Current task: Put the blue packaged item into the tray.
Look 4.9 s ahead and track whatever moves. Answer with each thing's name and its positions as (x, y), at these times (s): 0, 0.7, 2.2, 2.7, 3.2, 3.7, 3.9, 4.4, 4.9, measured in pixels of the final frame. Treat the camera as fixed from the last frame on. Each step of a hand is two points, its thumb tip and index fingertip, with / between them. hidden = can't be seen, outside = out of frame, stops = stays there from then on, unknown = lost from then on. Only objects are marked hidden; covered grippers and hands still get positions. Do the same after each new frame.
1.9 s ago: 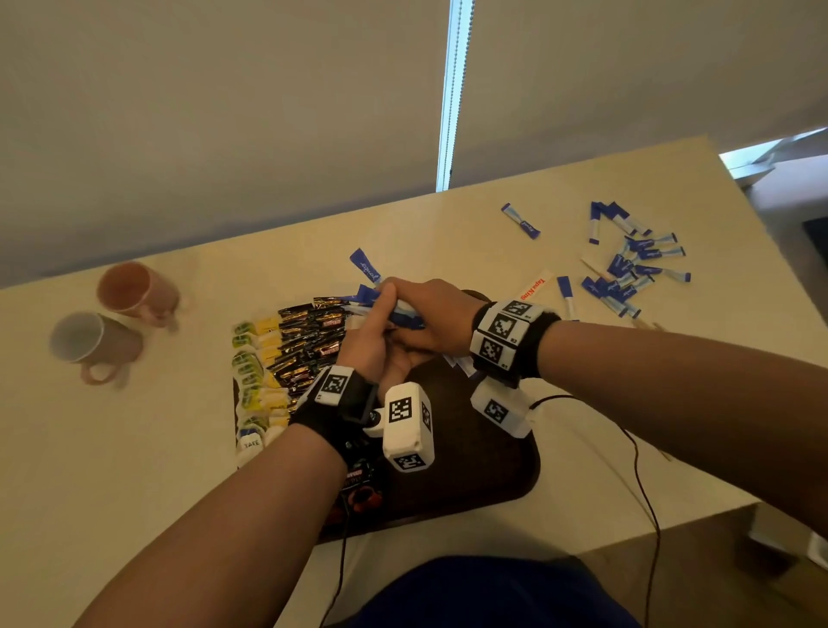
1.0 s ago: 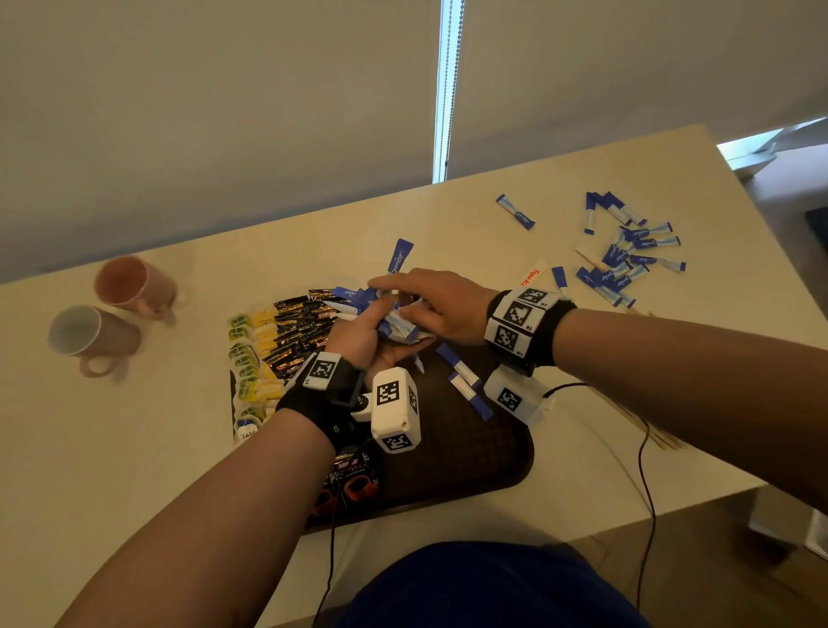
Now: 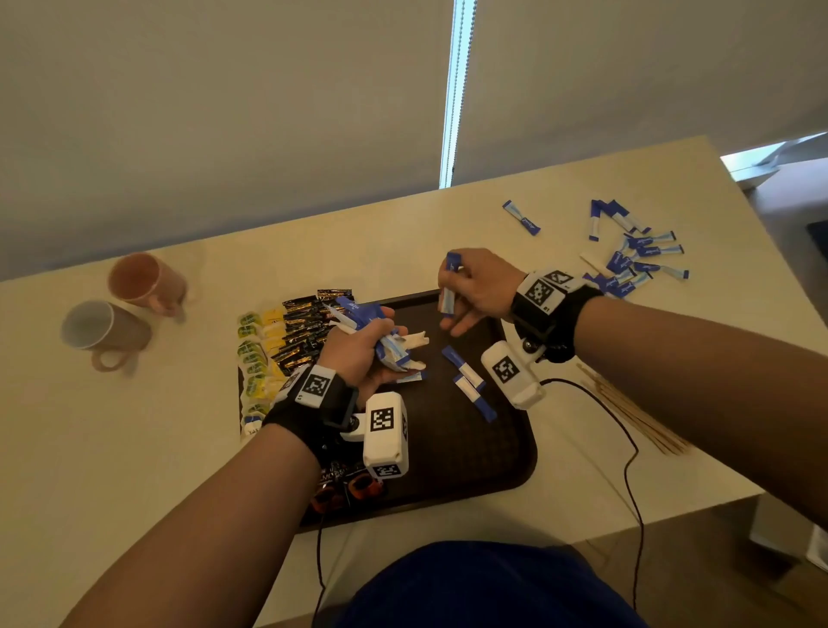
bunch of blue and white sachets: (383, 337) (342, 357) (331, 361) (329, 356) (375, 359) (377, 367) (368, 373) (359, 369) (358, 358)
blue stick sachet: (449, 282) (385, 316) stops
blue stick sachet: (408, 377) (408, 377) (383, 336) (376, 326) (385, 326) stops
blue stick sachet: (462, 366) (462, 366) (462, 366) (462, 366) (462, 366) (447, 370) (440, 354) (436, 326) (427, 317)
left hand: (394, 323)/(397, 316) (354, 346)/(358, 336) (343, 347)/(349, 338) (343, 340)/(349, 333) (390, 350)/(394, 342) (389, 358)/(394, 349) (381, 363)/(386, 352) (371, 358)/(377, 348) (370, 347)/(375, 338)
right hand: (439, 277)/(439, 283) (397, 320)/(400, 310) (390, 336)/(385, 318) (385, 320)/(384, 309) (449, 343)/(451, 333) (459, 379)/(461, 372) (449, 365)/(450, 358) (440, 339)/(446, 333) (446, 314)/(443, 312)

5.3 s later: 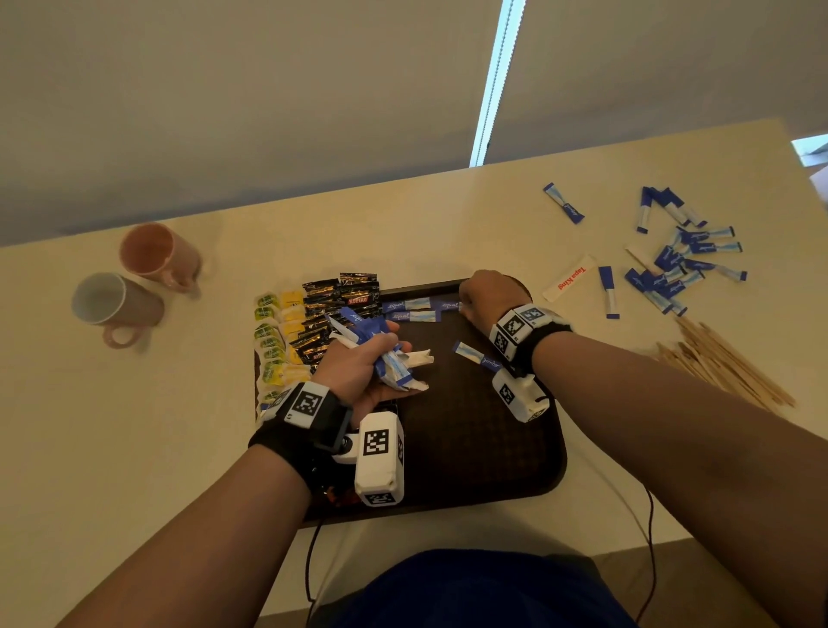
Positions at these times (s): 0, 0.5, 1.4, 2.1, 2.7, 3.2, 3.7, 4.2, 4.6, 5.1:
bunch of blue and white sachets: (382, 350) (377, 349) (378, 354) (383, 356) (378, 354) (379, 353) (379, 354) (377, 354) (366, 343) (358, 364)
blue stick sachet: (476, 357) hidden hidden (474, 361) (452, 314) (463, 322) (464, 346) (442, 310) hidden hidden
left hand: (397, 339)/(402, 330) (391, 339)/(396, 329) (390, 343)/(395, 333) (398, 344)/(405, 335) (394, 345)/(399, 336) (394, 343)/(399, 333) (393, 343)/(398, 333) (390, 339)/(396, 332) (379, 319)/(393, 334) (372, 344)/(388, 351)
right hand: (462, 300)/(465, 295) (437, 326)/(414, 302) (434, 315)/(426, 303) (466, 358)/(475, 340) (467, 310)/(465, 305) (466, 327)/(469, 315) (465, 338)/(459, 330) (439, 308)/(448, 302) (383, 367)/(396, 342) (392, 365)/(389, 360)

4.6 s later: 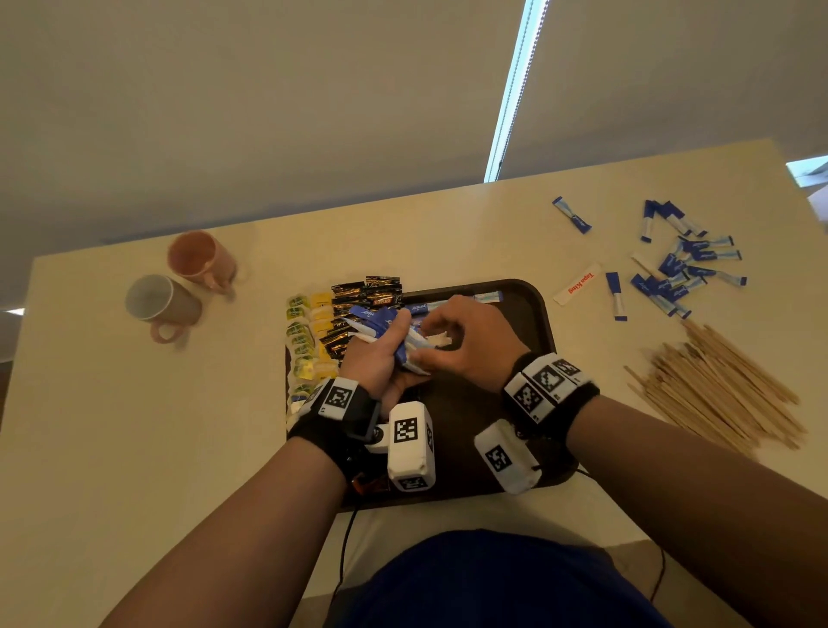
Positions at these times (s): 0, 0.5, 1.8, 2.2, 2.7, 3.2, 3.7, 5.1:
bunch of blue and white sachets: (395, 334) (388, 352) (395, 353) (392, 346) (386, 345) (389, 343) (385, 346) (332, 356)
blue stick sachet: hidden hidden (418, 321) (425, 300) (417, 314) (421, 316) (480, 331) (371, 318)
blue stick sachet: hidden hidden hidden (415, 325) (420, 328) (423, 326) (479, 338) hidden
left hand: (407, 312)/(418, 329) (401, 333)/(413, 343) (408, 333)/(413, 358) (405, 326)/(414, 337) (398, 325)/(410, 327) (403, 324)/(409, 325) (396, 320)/(402, 316) (336, 328)/(346, 326)
right hand: (411, 354)/(422, 333) (419, 353)/(417, 349) (434, 340)/(432, 337) (435, 325)/(431, 327) (437, 324)/(437, 317) (446, 315)/(443, 311) (490, 327)/(494, 323) (379, 308)/(370, 305)

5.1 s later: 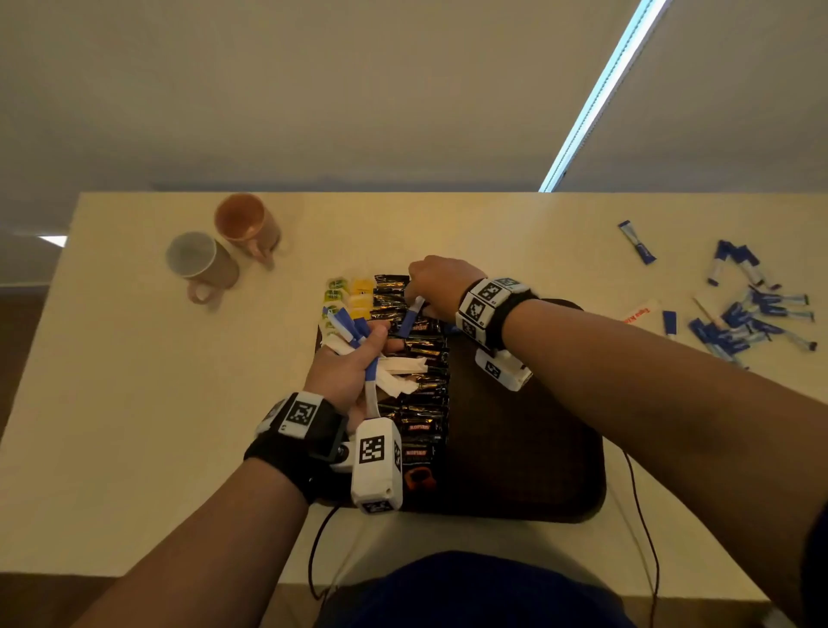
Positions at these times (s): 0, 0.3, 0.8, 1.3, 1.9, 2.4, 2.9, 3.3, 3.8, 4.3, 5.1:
bunch of blue and white sachets: (371, 352) (372, 350) (406, 352) (412, 356) (412, 353) (407, 318) (411, 318) (439, 360) (432, 365) (452, 380) (454, 386)
blue stick sachet: (411, 316) (409, 322) (474, 335) hidden hidden hidden hidden hidden hidden hidden hidden
blue stick sachet: hidden hidden hidden (481, 359) (464, 337) hidden hidden hidden hidden hidden hidden
blue stick sachet: hidden hidden hidden hidden hidden (419, 352) (459, 356) (487, 316) (453, 341) (482, 378) (489, 393)
left hand: (380, 324)/(389, 323) (382, 323)/(390, 321) (418, 327)/(425, 324) (426, 329)/(429, 327) (424, 326)/(431, 325) (411, 280)/(427, 301) (417, 286)/(431, 306) (461, 331)/(464, 338) (453, 346)/(454, 344) (471, 367)/(476, 371) (482, 382)/(493, 381)
right hand: (422, 308)/(413, 302) (420, 309)/(412, 305) (490, 323)/(487, 324) (479, 354)/(484, 349) (472, 328)/(471, 327) (439, 356)/(437, 377) (471, 386)/(469, 384) (501, 332)/(497, 330) (475, 356)/(461, 345) (477, 340)/(463, 324) (468, 334)/(462, 327)

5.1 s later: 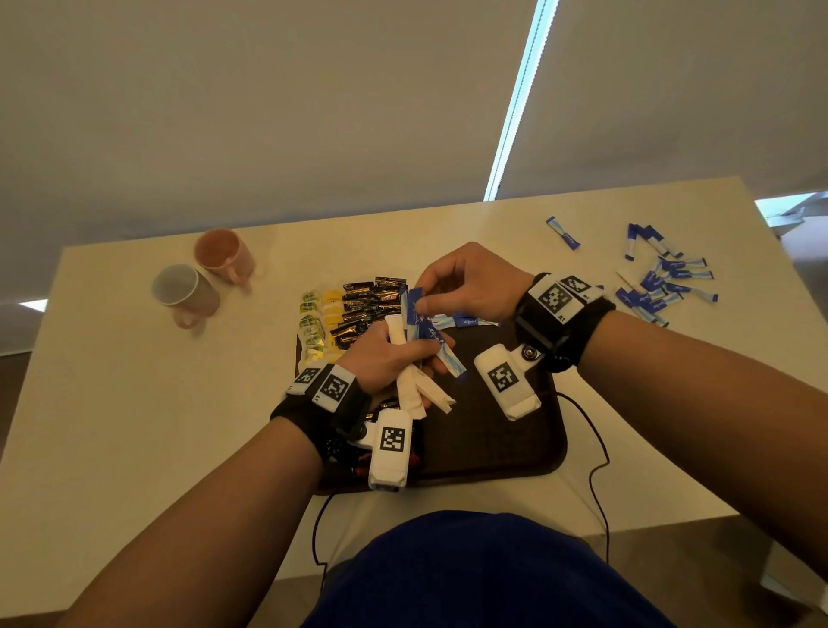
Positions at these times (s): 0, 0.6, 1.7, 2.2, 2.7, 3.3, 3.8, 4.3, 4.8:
bunch of blue and white sachets: (414, 350) (409, 339) (407, 331) (393, 320) (392, 323) (382, 334) stops
blue stick sachet: (444, 352) (437, 329) (427, 324) (420, 301) (428, 294) (453, 331) (438, 329) stops
blue stick sachet: hidden hidden hidden hidden (424, 310) (453, 346) (447, 351) (447, 351) (440, 355)
blue stick sachet: hidden (393, 302) (386, 292) (362, 285) (371, 291) (361, 296) stops
left hand: (436, 343)/(446, 343) (424, 327)/(428, 332) (418, 318)/(415, 318) (403, 297)/(400, 304) (410, 306)/(407, 309) (397, 314)/(399, 308) stops
right hand: (418, 303)/(414, 299) (426, 304)/(417, 300) (424, 303)/(431, 299) (428, 312)/(427, 314) (439, 306)/(434, 299) (464, 340)/(463, 335) (450, 335)/(452, 327) (447, 334)/(446, 334) (448, 347)/(444, 348)

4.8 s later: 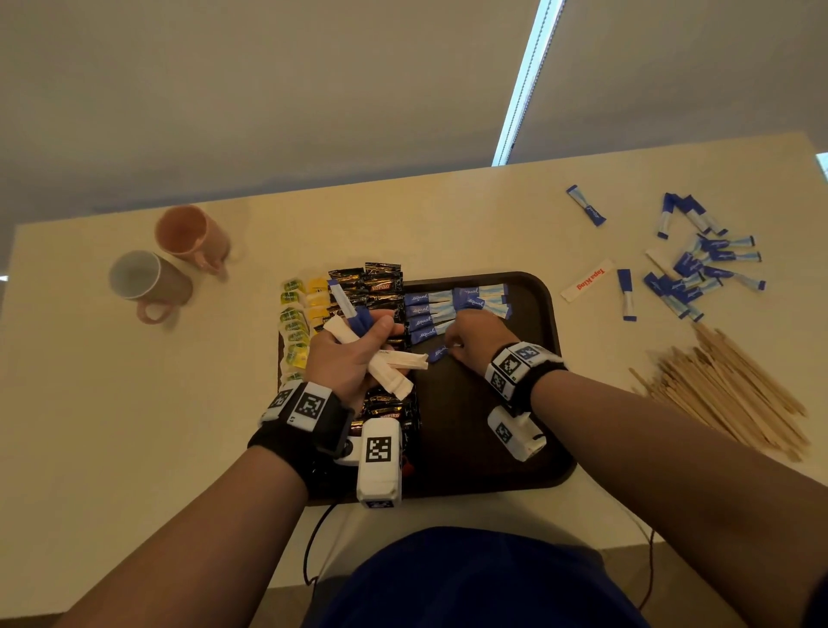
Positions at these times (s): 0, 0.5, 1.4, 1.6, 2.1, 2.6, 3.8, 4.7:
bunch of blue and white sachets: (370, 343) (369, 343) (373, 334) (376, 331) (405, 349) (405, 352) (399, 352) (390, 351)
blue stick sachet: (440, 352) (424, 341) (437, 337) stops
blue stick sachet: (344, 303) (342, 305) (347, 295) (350, 292) (402, 286) (447, 242) (496, 340) (472, 314)
blue stick sachet: hidden hidden hidden hidden hidden (416, 297) (468, 354) (468, 354)
left hand: (388, 319)/(389, 315) (384, 317)/(384, 315) (387, 305)/(393, 314) (393, 307)/(395, 314) (424, 331)/(421, 325) (416, 330)/(419, 322) (402, 330)/(411, 322) (392, 328)/(402, 322)
right hand: (449, 344)/(445, 343) (429, 326)/(431, 325) (438, 322)/(431, 312) (439, 327)/(430, 311) (389, 306)/(400, 315) (431, 259)/(433, 266) (506, 343)/(510, 330) (487, 303)/(491, 306)

